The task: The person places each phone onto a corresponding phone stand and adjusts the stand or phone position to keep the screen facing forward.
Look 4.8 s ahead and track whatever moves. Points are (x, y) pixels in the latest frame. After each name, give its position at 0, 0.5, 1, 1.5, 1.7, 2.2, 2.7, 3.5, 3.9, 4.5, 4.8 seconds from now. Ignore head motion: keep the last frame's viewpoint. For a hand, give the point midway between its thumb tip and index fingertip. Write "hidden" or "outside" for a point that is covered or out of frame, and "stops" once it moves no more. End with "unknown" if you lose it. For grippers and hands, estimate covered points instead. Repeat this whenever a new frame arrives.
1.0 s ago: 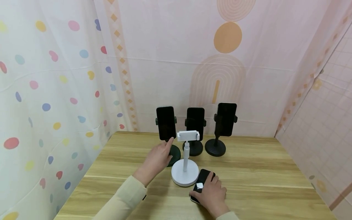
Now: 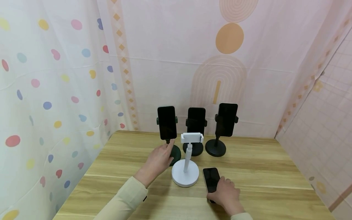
pink-edged smartphone with black screen: (213, 184) (218, 180) (218, 180) (218, 180) (218, 180) (218, 179) (216, 170) (217, 159) (217, 154) (217, 149) (216, 146)
left hand: (166, 148) (165, 149) (163, 151) (163, 151) (163, 152) (164, 151) (165, 149) (169, 142) (176, 138) stops
right hand: (207, 187) (217, 188) (214, 189) (215, 189) (215, 189) (214, 188) (212, 180) (209, 167) (208, 163) (207, 158) (206, 155)

